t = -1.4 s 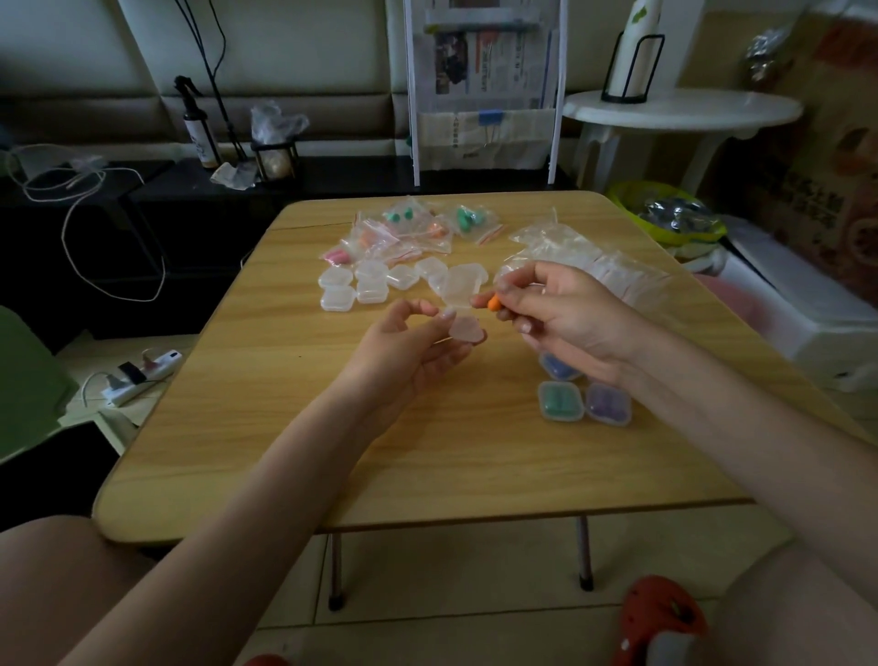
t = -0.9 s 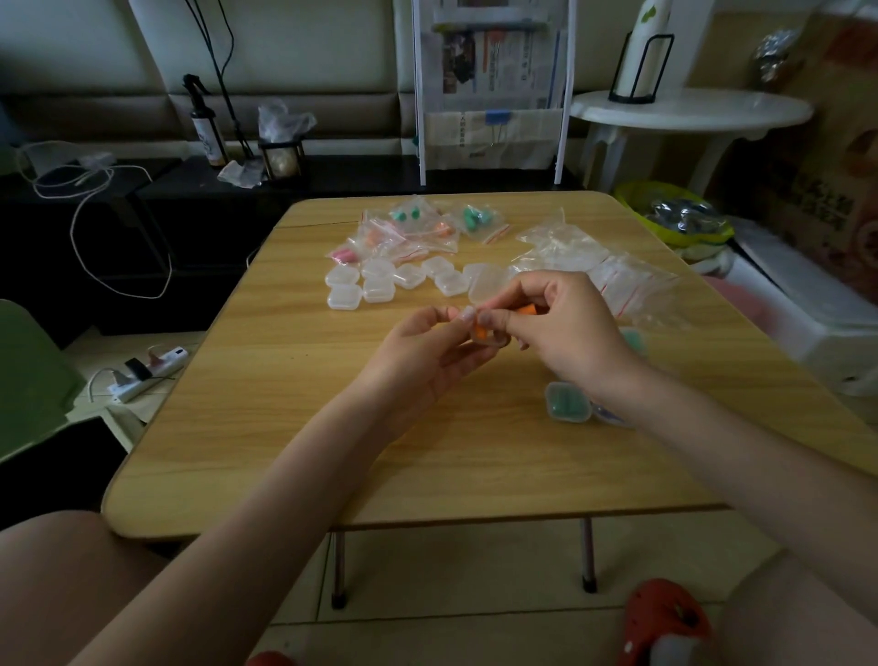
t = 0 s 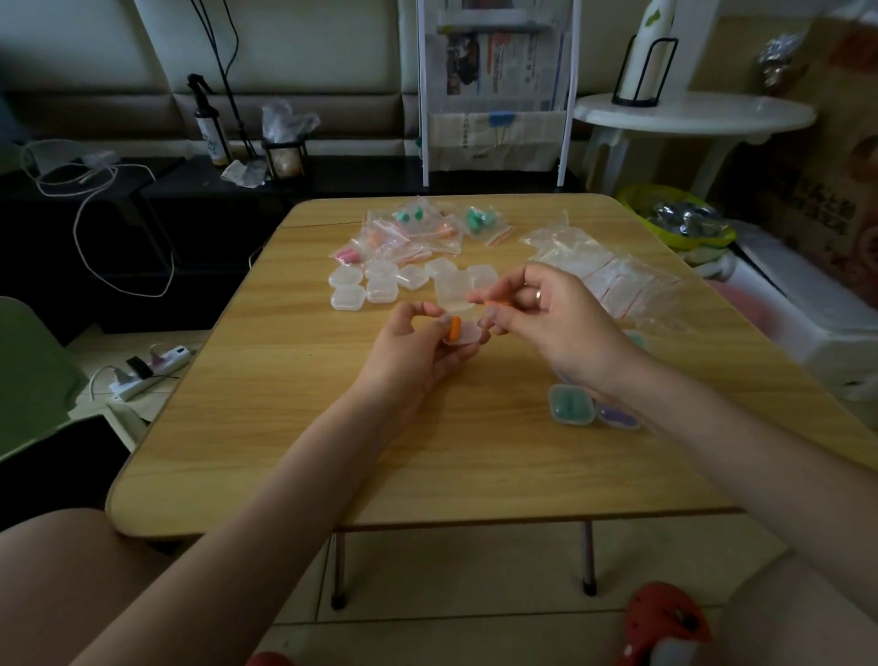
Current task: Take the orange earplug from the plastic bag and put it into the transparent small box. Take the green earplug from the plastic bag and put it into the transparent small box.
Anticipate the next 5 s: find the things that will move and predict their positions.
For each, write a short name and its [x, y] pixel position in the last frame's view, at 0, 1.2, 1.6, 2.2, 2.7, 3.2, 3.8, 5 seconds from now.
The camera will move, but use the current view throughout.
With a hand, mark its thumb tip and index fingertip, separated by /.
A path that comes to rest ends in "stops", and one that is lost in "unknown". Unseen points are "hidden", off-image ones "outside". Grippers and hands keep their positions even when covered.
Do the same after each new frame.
small transparent box: [462, 330] [479, 328] [473, 320] [531, 287] [618, 311] [686, 403] [672, 410] hidden
orange earplug: [454, 328] [479, 327] [464, 320] [539, 317] [610, 314] [677, 402] [664, 406] hidden
orange earplug: [494, 302] [488, 326] [478, 320] [553, 317] [622, 315] [692, 403] [679, 411] hidden
small transparent box: [455, 285] [455, 285] [455, 285] [455, 285] [455, 285] [455, 285] [455, 285] [431, 313]
left hand: [450, 314]/[445, 311] [473, 321]/[465, 309] [447, 303]/[459, 307] [506, 337]/[518, 327] [551, 405]/[587, 372] [564, 411]/[579, 381] [579, 413]/[597, 346] [432, 323]/[435, 307]
right hand: [487, 311]/[483, 299] [490, 300]/[487, 299] [484, 302]/[472, 267] [514, 278]/[513, 275] [595, 339]/[589, 292] [673, 439]/[641, 384] [630, 412]/[611, 324] [446, 233]/[423, 199]

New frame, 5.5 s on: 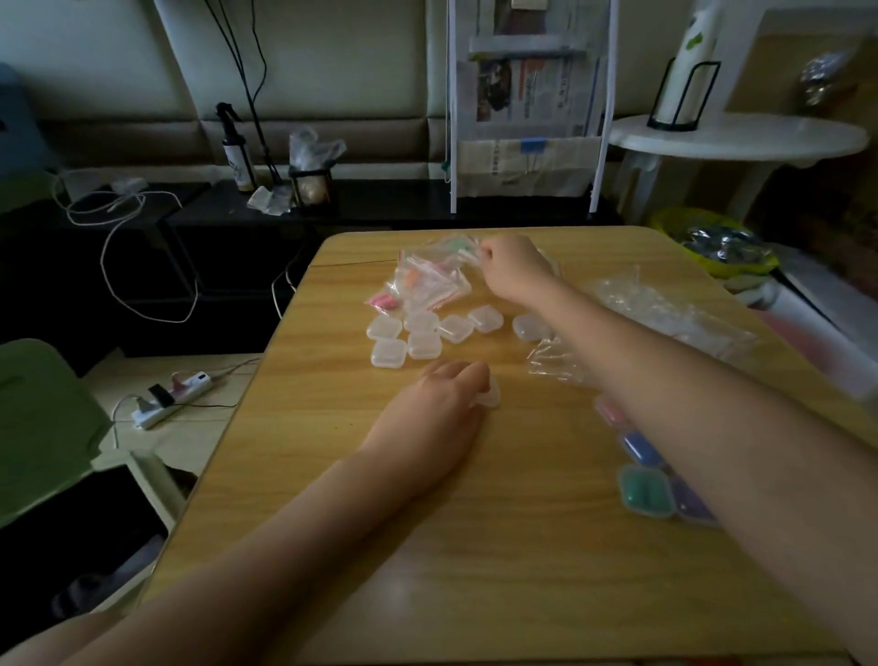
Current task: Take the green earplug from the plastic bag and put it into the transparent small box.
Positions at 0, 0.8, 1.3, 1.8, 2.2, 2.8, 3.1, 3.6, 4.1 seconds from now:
small transparent box: [484, 393] [495, 436] stops
clear zip plastic bag: [460, 251] [509, 369] [501, 366] [505, 366] [508, 375] [504, 376] [501, 350] [525, 337] [527, 358]
green earplug: [454, 249] hidden hidden hidden hidden hidden [474, 355] [478, 320] [501, 348]
green earplug: [466, 253] hidden hidden hidden hidden hidden [476, 342] [495, 296] [492, 330]
left hand: [479, 397]/[481, 382] [519, 363]/[507, 377] [492, 357]/[508, 386] [496, 356]/[495, 406] [496, 373]/[491, 405] [491, 353]/[478, 390] [527, 376]/[508, 406] [456, 325]/[462, 322] [492, 368]/[487, 360]
right hand: [487, 255]/[486, 277] [502, 380]/[531, 391] [496, 353]/[501, 389] [501, 352]/[508, 379] [522, 369]/[540, 380] [525, 372]/[508, 369] [503, 366]/[481, 365] [507, 351]/[498, 291] [499, 367]/[486, 320]

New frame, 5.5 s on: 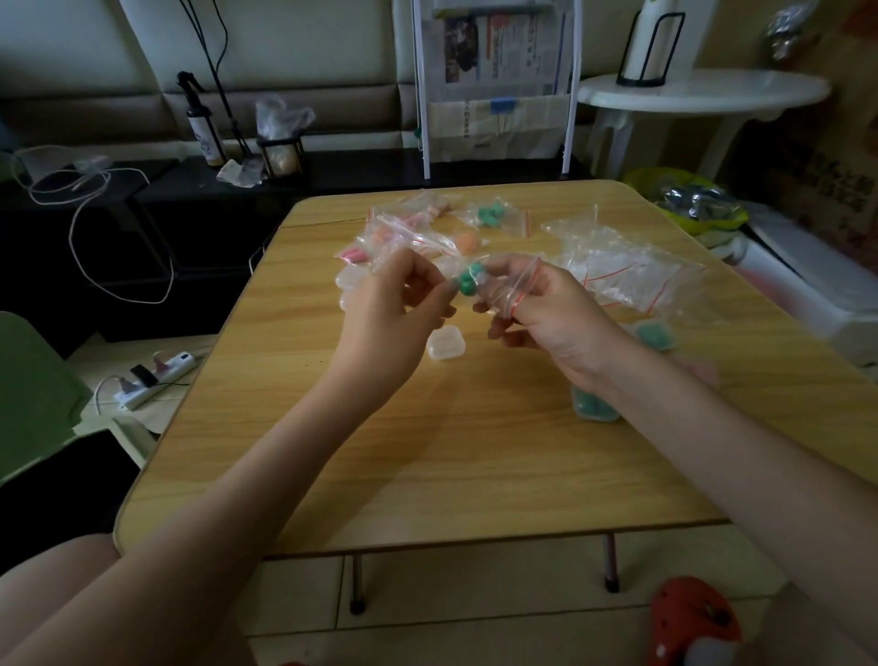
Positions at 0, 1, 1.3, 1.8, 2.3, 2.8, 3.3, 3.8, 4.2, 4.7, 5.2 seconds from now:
small transparent box: [444, 343] [444, 343] [444, 343] [444, 343] [444, 343] [444, 343] [455, 338] [474, 310] [492, 293] [478, 285] [478, 293]
clear zip plastic bag: [494, 283] [451, 280] [444, 273] [376, 242] [460, 258] [464, 264] [585, 232] stops
green earplug: [468, 284] [470, 286] [488, 278] [509, 268] [452, 324] [417, 333] hidden hidden hidden [421, 293] hidden
green earplug: [475, 272] [480, 283] [490, 268] [464, 295] [439, 323] [413, 347] hidden hidden hidden hidden hidden
left hand: [449, 283]/[440, 288] [413, 292]/[399, 285] [400, 296]/[394, 286] [358, 285]/[361, 273] [438, 310]/[456, 300] [439, 309]/[434, 310] [477, 350]/[440, 305] [483, 328]/[461, 280] [483, 329]/[466, 278] [481, 302]/[469, 265] [484, 312]/[454, 283]
right hand: [477, 283]/[465, 267] [468, 296]/[455, 293] [488, 278]/[485, 313] [506, 274]/[520, 310] [438, 326]/[435, 301] [476, 296]/[459, 266] [550, 262]/[577, 224] [481, 289]/[475, 270] [464, 311]/[473, 279] [465, 289]/[464, 262] [479, 273]/[465, 280]

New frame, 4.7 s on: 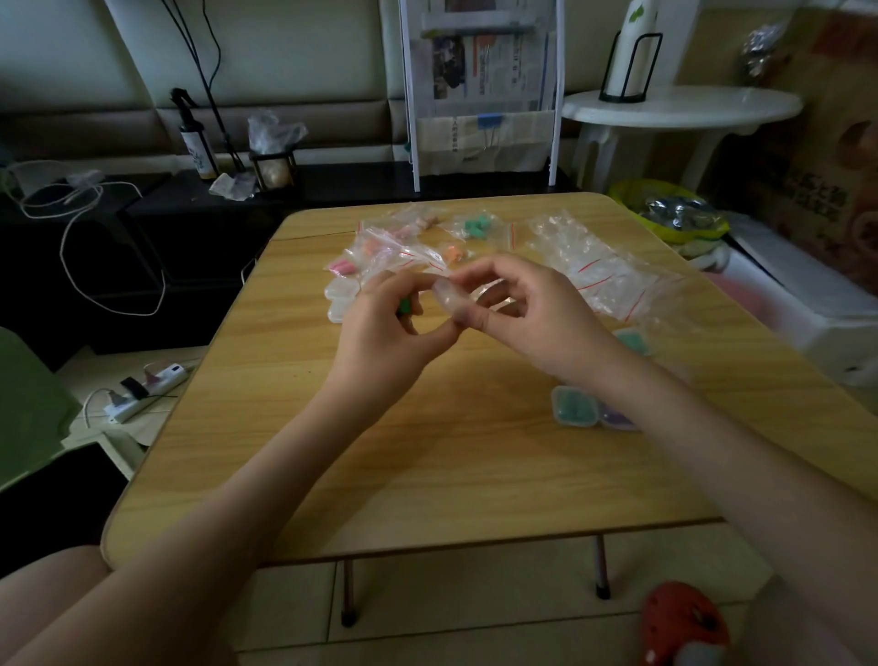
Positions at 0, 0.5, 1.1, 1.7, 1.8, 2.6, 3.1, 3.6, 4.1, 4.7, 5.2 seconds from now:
small transparent box: [453, 298] [454, 305] [466, 308] [465, 320] [436, 310] [416, 306] [445, 320] [427, 300] [437, 302] [446, 319] [456, 325]
green earplug: [405, 305] hidden hidden [455, 364] [445, 353] [439, 316] [442, 319] [430, 302] [437, 301] [447, 312] [456, 321]
green earplug: hidden hidden hidden [445, 375] [436, 364] [415, 352] [430, 360] [424, 347] [441, 344] [451, 329] [456, 333]
left hand: [463, 313]/[452, 277] [467, 323]/[437, 294] [470, 311]/[446, 285] [465, 312]/[502, 349] [435, 300]/[474, 326] [411, 300]/[444, 314] [436, 306]/[450, 330] [434, 310]/[442, 309] [433, 305]/[462, 307] [447, 318]/[475, 315] [448, 321]/[473, 323]
right hand: [447, 300]/[446, 274] [461, 285]/[447, 292] [481, 289]/[460, 318] [493, 274]/[479, 291] [488, 270]/[488, 274] [456, 314]/[446, 304] [459, 318]/[444, 305] [430, 351]/[430, 330] [441, 346]/[446, 338] [449, 336]/[456, 324] [470, 288]/[477, 285]

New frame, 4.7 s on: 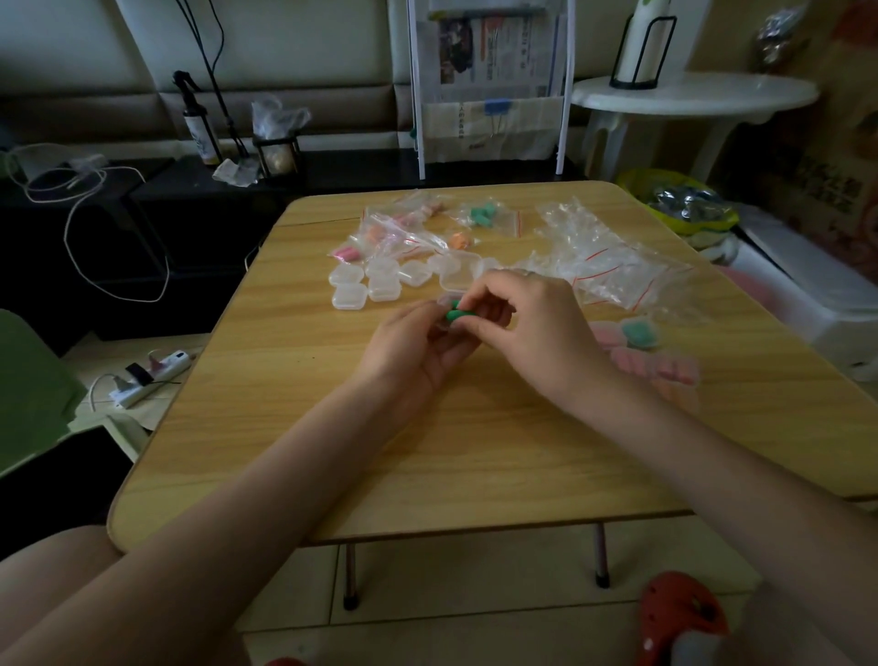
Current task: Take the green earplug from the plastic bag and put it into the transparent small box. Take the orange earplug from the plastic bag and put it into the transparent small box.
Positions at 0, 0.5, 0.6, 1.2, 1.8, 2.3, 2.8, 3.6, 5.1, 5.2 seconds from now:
small transparent box: [451, 305] [461, 312] [467, 312] [477, 306] [500, 315] [529, 343] stops
green earplug: [453, 298] [461, 307] [465, 312] [475, 301] [500, 311] [528, 346] [525, 334] stops
green earplug: [457, 316] [461, 320] [464, 321] [474, 310] [497, 319] [527, 351] [525, 344] stops
small transparent box: [384, 288] [384, 288] [384, 288] [384, 288] [384, 288] [384, 288] [382, 290] [402, 365] hidden hidden
clear zip plastic bag: [440, 242] [440, 242] [440, 242] [440, 242] [440, 242] [440, 242] [428, 237] [452, 272] [441, 346] [447, 341]
pair of orange earplugs: [460, 240] [460, 240] [460, 240] [460, 240] [460, 240] [460, 240] [460, 240] [450, 301] [434, 388] [436, 387]
left hand: [453, 305]/[481, 301] [453, 308]/[479, 311] [451, 300]/[482, 311] [445, 298]/[483, 311] [478, 320]/[464, 298] [410, 321]/[448, 305] [387, 299]/[390, 260] [431, 365]/[426, 322] [439, 301]/[440, 332] [442, 292]/[444, 329]
right hand: [455, 322]/[462, 310] [476, 274]/[484, 272] [490, 262]/[481, 237] [470, 310]/[456, 279] [499, 326]/[479, 289] [498, 325]/[502, 322] [431, 240]/[432, 215] [467, 250]/[461, 245] [443, 304]/[452, 324] [446, 297]/[461, 332]

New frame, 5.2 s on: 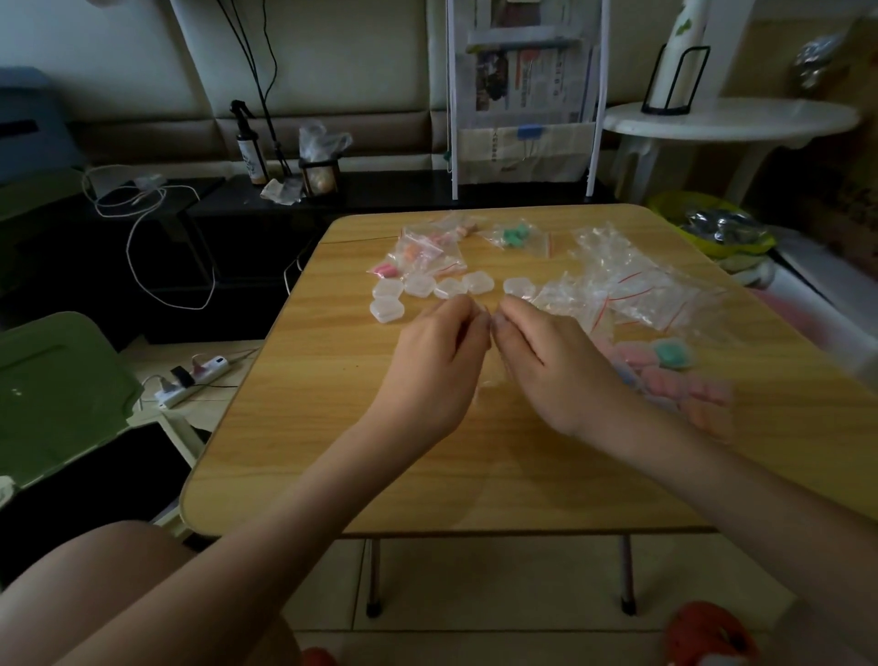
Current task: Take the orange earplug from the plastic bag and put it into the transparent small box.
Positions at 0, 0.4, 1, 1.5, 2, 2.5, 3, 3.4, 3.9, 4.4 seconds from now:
clear zip plastic bag: [490, 354] [500, 354] [502, 353] [515, 329] [515, 322] [518, 333] [512, 339] [510, 320] [455, 269] [533, 260]
pair of orange earplugs: [474, 397] [480, 392] [487, 384] [485, 348] [482, 314] [493, 326] [498, 342] [509, 327] [549, 302] [472, 337]
left hand: [484, 309]/[484, 343] [493, 305]/[492, 334] [497, 309]/[484, 349] [505, 301]/[496, 332] [468, 321]/[467, 307] [478, 329]/[463, 309] [475, 320]/[445, 301] [457, 309]/[444, 290] [404, 290]/[401, 280] [471, 307]/[498, 306]
right hand: [487, 314]/[501, 347] [496, 315]/[518, 340] [518, 319]/[521, 316] [488, 340]/[468, 323] [498, 323]/[477, 286] [485, 335]/[479, 304] [484, 348]/[485, 341] [502, 331]/[502, 326] [538, 308]/[541, 293] [478, 328]/[470, 290]

